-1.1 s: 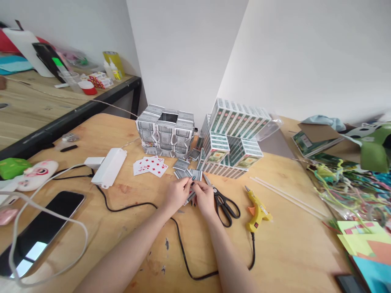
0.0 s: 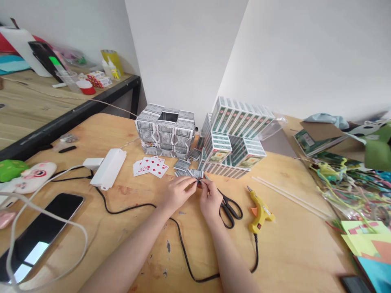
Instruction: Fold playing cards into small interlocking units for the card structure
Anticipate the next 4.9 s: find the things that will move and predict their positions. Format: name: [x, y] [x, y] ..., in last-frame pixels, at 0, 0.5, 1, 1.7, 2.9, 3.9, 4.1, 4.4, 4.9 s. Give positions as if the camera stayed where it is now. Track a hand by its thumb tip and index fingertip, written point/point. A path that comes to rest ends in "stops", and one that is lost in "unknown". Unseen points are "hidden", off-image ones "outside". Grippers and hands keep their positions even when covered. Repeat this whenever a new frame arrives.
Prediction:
red diamond playing cards with gray patterned backs: [199, 182] [196, 185] [197, 181] [199, 182] [198, 179] [188, 183] [187, 185] [189, 185] [192, 181]
left hand: [194, 184]/[197, 181] [191, 185]/[197, 180] [189, 185]/[197, 177] [193, 183]/[197, 179] [193, 179]/[195, 171] [186, 175]/[189, 171] [186, 177]/[190, 173] [189, 176]/[187, 167] [187, 176]/[190, 174]
right hand: [204, 185]/[201, 182] [199, 186]/[197, 182] [202, 185]/[199, 178] [206, 182]/[203, 180] [208, 179]/[206, 182] [194, 184]/[197, 186] [192, 184]/[193, 180] [194, 182]/[193, 181] [197, 181]/[199, 181]

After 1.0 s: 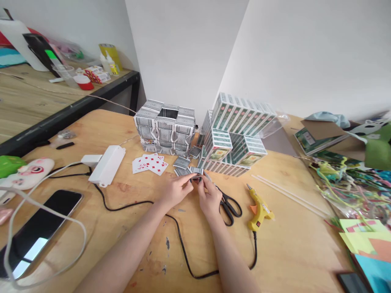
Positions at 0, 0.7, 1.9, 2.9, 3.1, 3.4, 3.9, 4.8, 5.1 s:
red diamond playing cards with gray patterned backs: [197, 179] [199, 180] [198, 176] [188, 181] [187, 182] [189, 182] [191, 179] [189, 185] [187, 187]
left hand: [189, 183]/[197, 175] [193, 181]/[196, 177] [192, 177]/[194, 169] [186, 173]/[188, 169] [186, 175]/[190, 171] [188, 174]/[187, 165] [187, 174]/[190, 172] [185, 178]/[188, 178] [183, 180]/[186, 180]
right hand: [202, 182]/[198, 176] [205, 180]/[203, 178] [208, 177]/[206, 180] [193, 181]/[196, 184] [192, 181]/[193, 178] [194, 180]/[193, 179] [196, 179]/[199, 179] [195, 183]/[195, 181] [196, 184]/[194, 180]

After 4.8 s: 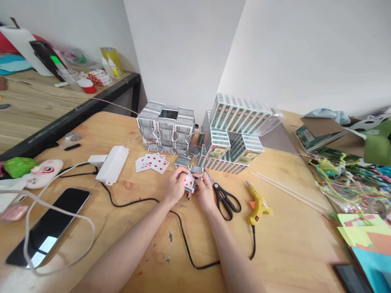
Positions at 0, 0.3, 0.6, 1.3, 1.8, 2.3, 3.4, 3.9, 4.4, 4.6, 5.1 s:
red diamond playing cards with gray patterned backs: [189, 182] [188, 183] [188, 186] [189, 185] [188, 185] [192, 188] [196, 177] stops
left hand: [186, 175]/[189, 175] [184, 177]/[187, 177] [185, 176]/[189, 179] [194, 174]/[193, 173] [190, 171]/[192, 176] [193, 178]/[190, 182] stops
right hand: [195, 180]/[195, 178] [196, 181]/[194, 178] [194, 177]/[186, 187] [194, 177]/[189, 180] [192, 179]/[186, 181] [193, 179]/[187, 186] [200, 178]/[194, 175] stops

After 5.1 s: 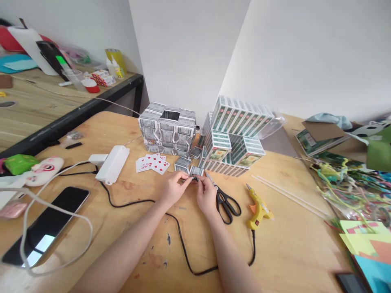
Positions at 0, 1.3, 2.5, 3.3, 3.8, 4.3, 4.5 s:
left hand: [191, 179]/[188, 181] [186, 180]/[190, 176] [187, 179]/[190, 175] [185, 175]/[188, 172] stops

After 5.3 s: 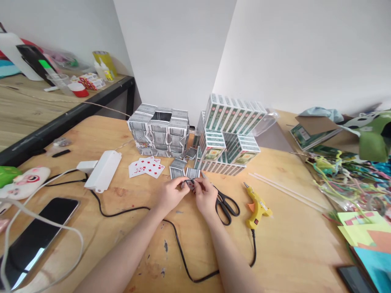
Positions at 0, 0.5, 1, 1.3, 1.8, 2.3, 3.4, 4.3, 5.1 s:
left hand: [184, 184]/[188, 179] [183, 185]/[189, 179] [185, 182]/[186, 175] [184, 181]/[186, 178] [184, 175]/[192, 181] [187, 181]/[191, 183] [189, 184]/[186, 187] [186, 181]/[188, 178] [189, 193]/[191, 192]
right hand: [197, 182]/[193, 183] [197, 182]/[194, 183] [199, 178]/[199, 179] [195, 181]/[195, 179] [197, 182]/[193, 178] [203, 180]/[199, 177] [202, 177]/[197, 177] [186, 189]/[188, 187] [196, 180]/[196, 176]

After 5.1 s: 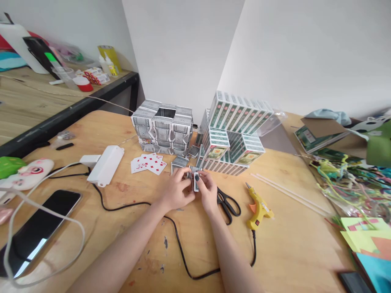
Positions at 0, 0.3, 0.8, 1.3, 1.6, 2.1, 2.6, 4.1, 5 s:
left hand: [191, 191]/[193, 190] [191, 193]/[191, 193] [191, 191]/[193, 192] [192, 191]/[192, 192] [193, 190]/[193, 192] [195, 188]/[193, 190] [194, 188]/[197, 171] [194, 188]/[194, 171] [189, 182]/[191, 168]
right hand: [198, 178]/[198, 174] [197, 179]/[197, 174] [195, 181]/[196, 174] [193, 182]/[195, 174] [193, 181]/[195, 174] [196, 178]/[196, 171] [197, 180]/[199, 171] [203, 180]/[204, 165] [197, 177]/[192, 173]

